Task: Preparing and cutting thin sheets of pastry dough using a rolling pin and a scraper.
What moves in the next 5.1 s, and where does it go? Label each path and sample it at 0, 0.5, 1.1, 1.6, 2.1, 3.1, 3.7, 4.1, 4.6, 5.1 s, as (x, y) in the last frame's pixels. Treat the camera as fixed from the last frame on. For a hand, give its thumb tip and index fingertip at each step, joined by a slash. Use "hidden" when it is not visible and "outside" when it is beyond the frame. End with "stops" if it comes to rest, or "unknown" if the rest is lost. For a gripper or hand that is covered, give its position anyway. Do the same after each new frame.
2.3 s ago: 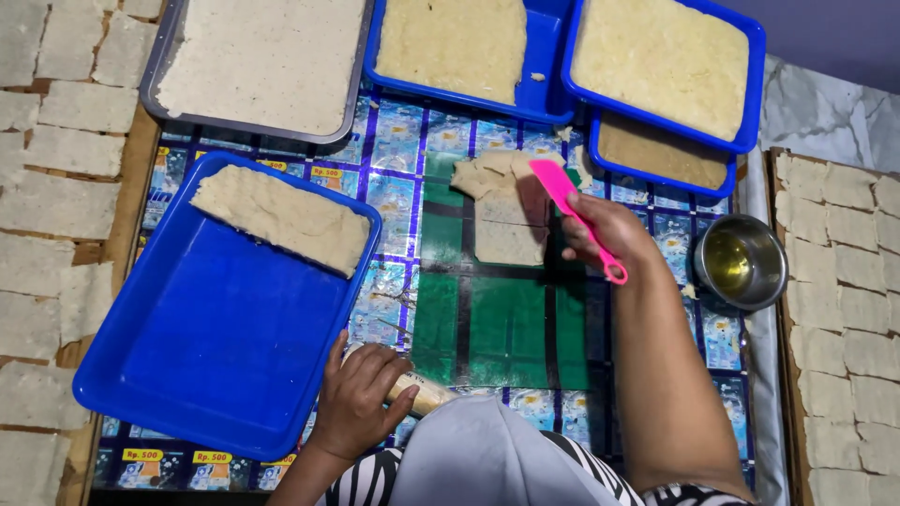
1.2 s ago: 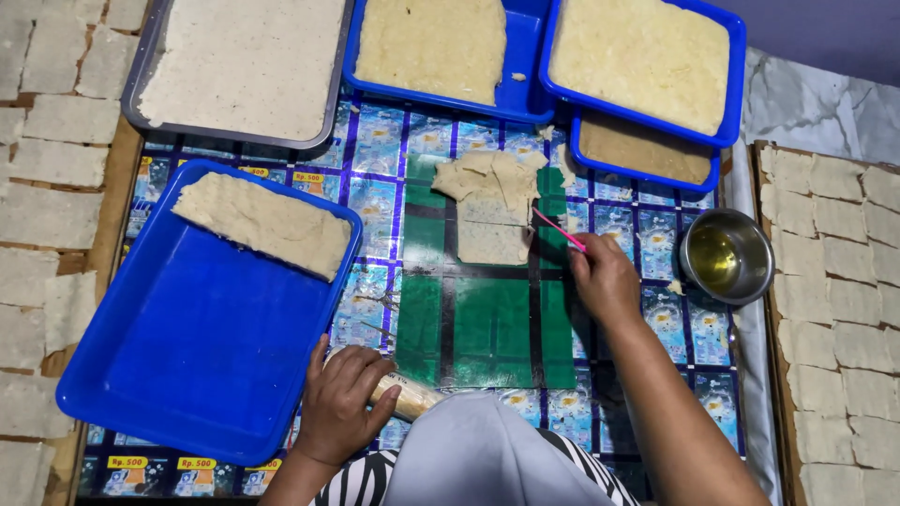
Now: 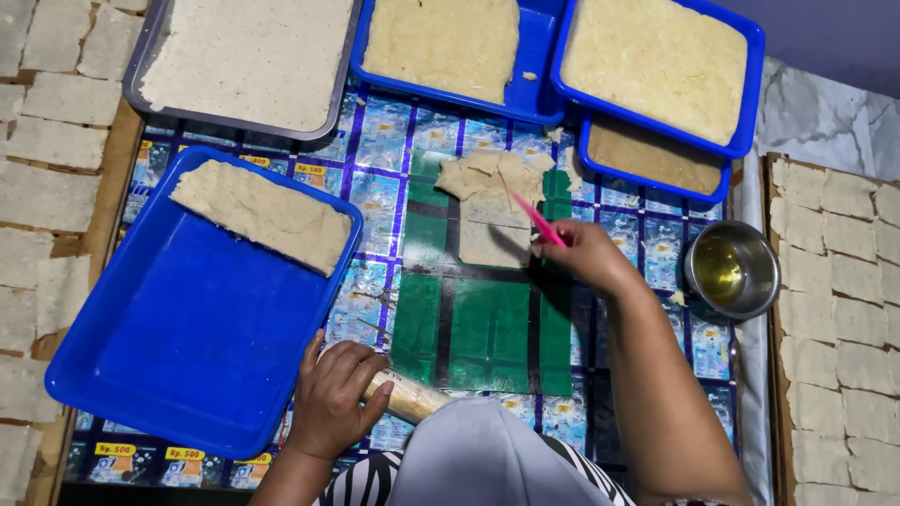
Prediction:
pink plastic spatula: (548, 232) (577, 206) (585, 265) (561, 290) (533, 286) (501, 287) (515, 263) stops
small cut dough square: (494, 245) (494, 245) (494, 245) (494, 245) (513, 249) (474, 240) (426, 240) (455, 247) (546, 289) (687, 368)
left hand: (390, 380)/(384, 364) (395, 381)/(393, 359) (457, 363)/(460, 347) (470, 268)/(482, 253) (487, 238)/(495, 237) (449, 231)/(446, 229) (403, 227)/(400, 225) (452, 247)/(451, 242) (534, 281)/(535, 272) (665, 354)/(661, 342)
right hand: (536, 253)/(543, 255) (589, 210)/(576, 223) (587, 267)/(600, 266) (567, 289)/(569, 291) (534, 282)/(536, 287) (505, 279)/(506, 286) (517, 264)/(525, 271) (486, 256)/(467, 248) (576, 290)/(554, 281) (722, 385)/(707, 370)

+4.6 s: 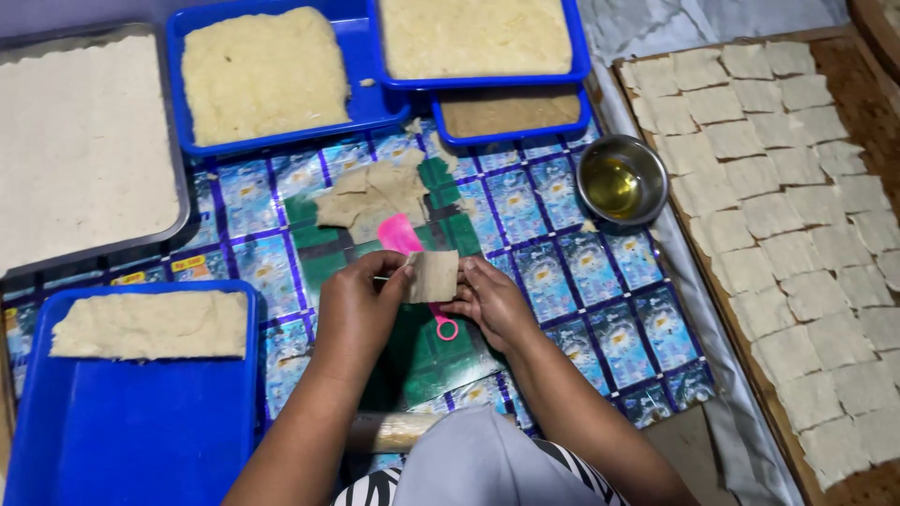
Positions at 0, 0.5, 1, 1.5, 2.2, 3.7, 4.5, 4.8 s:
pink plastic spatula: (418, 270) (418, 270) (418, 270) (418, 270) (418, 270) (414, 255) (347, 259) (359, 216)
wooden rolling pin: (419, 432) (419, 432) hidden hidden hidden (417, 403) (400, 374) (404, 371)
small cut dough square: (433, 277) (602, 292) (747, 348) (888, 433) (895, 423) hidden hidden hidden
thin dough sheet: (373, 197) (373, 197) (373, 197) (373, 197) (373, 197) (373, 197) (373, 197) (386, 181)
left hand: (407, 278)/(406, 269) (567, 289)/(563, 279) (697, 343)/(702, 338) (830, 434)/(830, 421) (833, 446)/(831, 425) (359, 420)/(357, 379) (357, 413)/(345, 372) (368, 412)/(351, 373)
right hand: (469, 264)/(449, 264) (631, 294)/(615, 285) (769, 355)/(752, 342) outside/(873, 426) outside/(876, 415) (449, 327)/(450, 304) (358, 294)/(349, 260) (371, 245)/(368, 224)

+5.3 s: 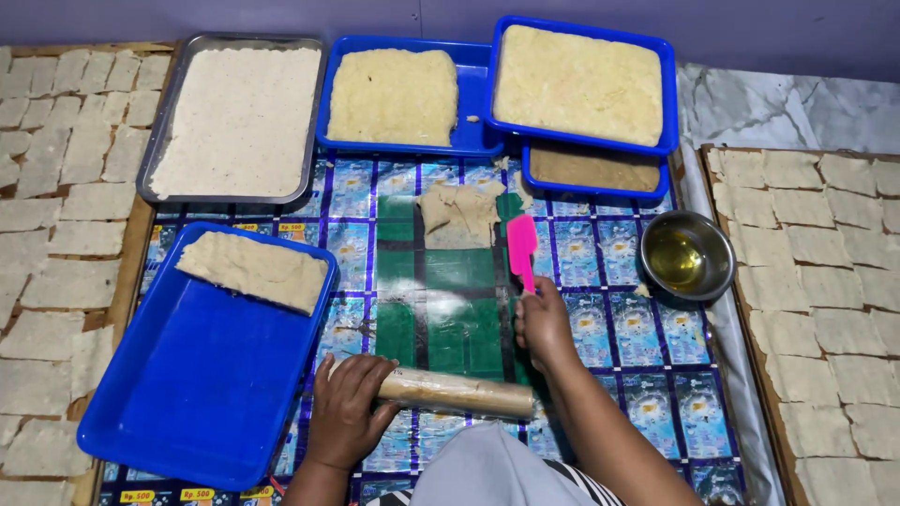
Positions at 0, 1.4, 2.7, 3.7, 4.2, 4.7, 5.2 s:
pink plastic spatula: (527, 277) hidden (562, 256) stops
wooden rolling pin: (436, 389) (455, 200) (445, 214) (442, 226) (447, 231) (447, 228) (447, 263)
left hand: (398, 405)/(393, 363) (429, 220)/(418, 179) (398, 195)/(385, 157) (397, 187)/(384, 152) (401, 189)/(384, 154) (397, 184)/(381, 153) (410, 253)/(398, 217)
right hand: (527, 298)/(519, 280) (498, 180)/(512, 194) (485, 201)/(492, 173) (476, 199)/(491, 168) (476, 190)/(485, 169) (477, 179)/(484, 144) (482, 252)/(498, 215)

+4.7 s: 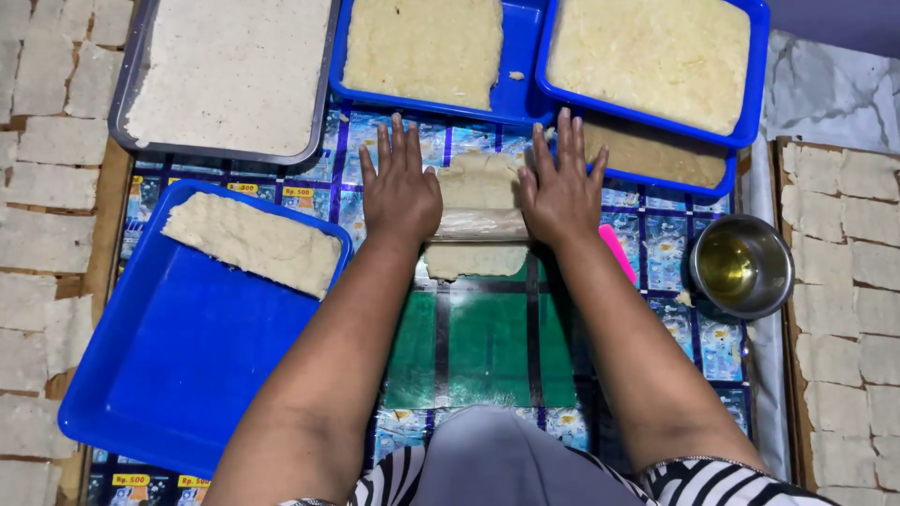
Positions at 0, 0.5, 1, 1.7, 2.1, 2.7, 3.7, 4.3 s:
wooden rolling pin: (481, 225) (479, 269) (476, 278) (476, 247) (480, 257) (479, 289) (476, 347) (475, 353)
left hand: (428, 169)/(410, 127) (439, 256)/(428, 211) (430, 283)/(418, 239) (431, 227)/(421, 183) (429, 198)/(412, 154) (438, 269)/(424, 225) (409, 356)/(420, 325) (412, 361)/(421, 331)
right hand: (523, 171)/(537, 127) (519, 257)/(543, 216) (519, 284)/(535, 239) (515, 231)/(530, 188) (523, 199)/(532, 166) (518, 275)/(534, 235) (570, 289)/(570, 276) (526, 181)/(531, 178)

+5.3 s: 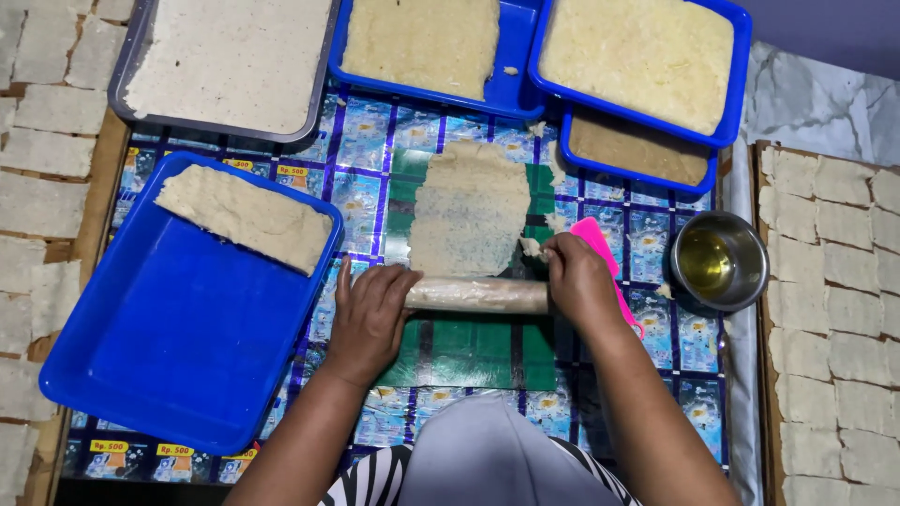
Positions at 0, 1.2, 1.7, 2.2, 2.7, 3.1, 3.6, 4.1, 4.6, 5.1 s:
pink plastic spatula: (610, 273) (610, 273) (610, 273) (610, 273) (601, 278) (605, 266) (577, 238) (542, 231) (465, 222) (540, 268)
wooden rolling pin: (461, 294) (477, 237) (483, 241) (486, 254) (482, 319) (453, 369) (451, 368) (453, 364) (452, 366) (426, 388)
left hand: (415, 303)/(419, 271) (442, 225)/(431, 195) (447, 228)/(436, 188) (444, 205)/(431, 173) (432, 323)/(442, 294) (402, 374)/(410, 340) (396, 372)/(409, 338) (399, 370)/(409, 334) (397, 375)/(407, 337) (412, 386)/(398, 349)
right hand: (550, 258)/(547, 255) (535, 219)/(544, 187) (523, 226)/(548, 195) (532, 224)/(549, 202) (589, 277)/(600, 258) (599, 272)/(608, 254) (562, 241)/(560, 232) (530, 234)/(527, 230) (453, 226)/(453, 221) (537, 246)/(554, 254)

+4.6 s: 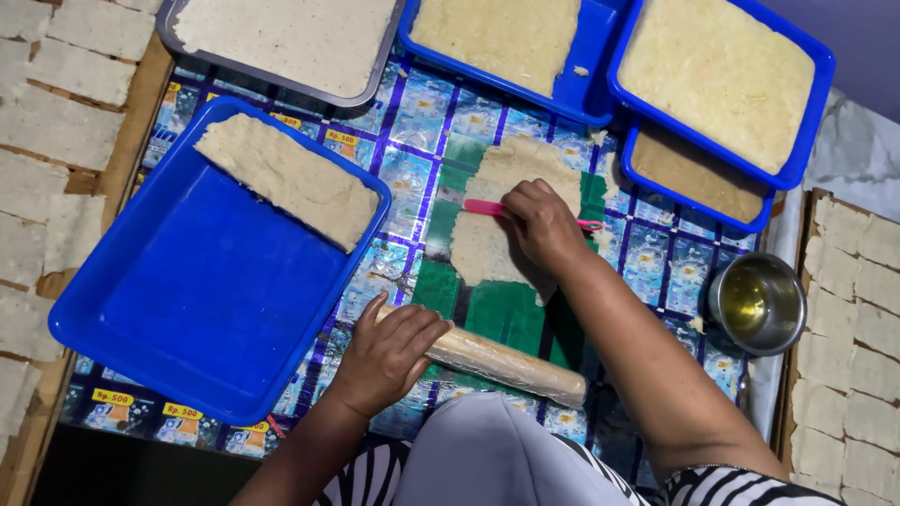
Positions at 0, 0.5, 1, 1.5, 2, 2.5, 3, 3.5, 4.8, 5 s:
pink plastic spatula: (523, 214) (586, 272) (548, 345) (549, 325) (559, 258) (516, 289) (482, 322) (488, 307) (613, 281) (611, 281)
wooden rolling pin: (485, 357) (458, 376) (450, 394) (450, 393) (446, 380) (443, 386) (424, 404) (422, 399) stops
left hand: (425, 358)/(445, 321) (447, 372)/(432, 332) (442, 359)/(428, 348) (438, 353)/(429, 349) (439, 350)/(430, 346) (435, 350)/(427, 346) (416, 378)/(408, 368) (410, 373)/(407, 365) (407, 363)/(408, 359) (408, 362)/(408, 359)
right hand: (503, 216)/(505, 211) (584, 249)/(598, 259) (550, 324)/(562, 331) (548, 304)/(559, 311) (562, 237)/(572, 244) (522, 268)/(532, 277) (487, 305)/(498, 310) (492, 287)/(507, 289) (604, 288)/(599, 277) (599, 284)/(594, 274)

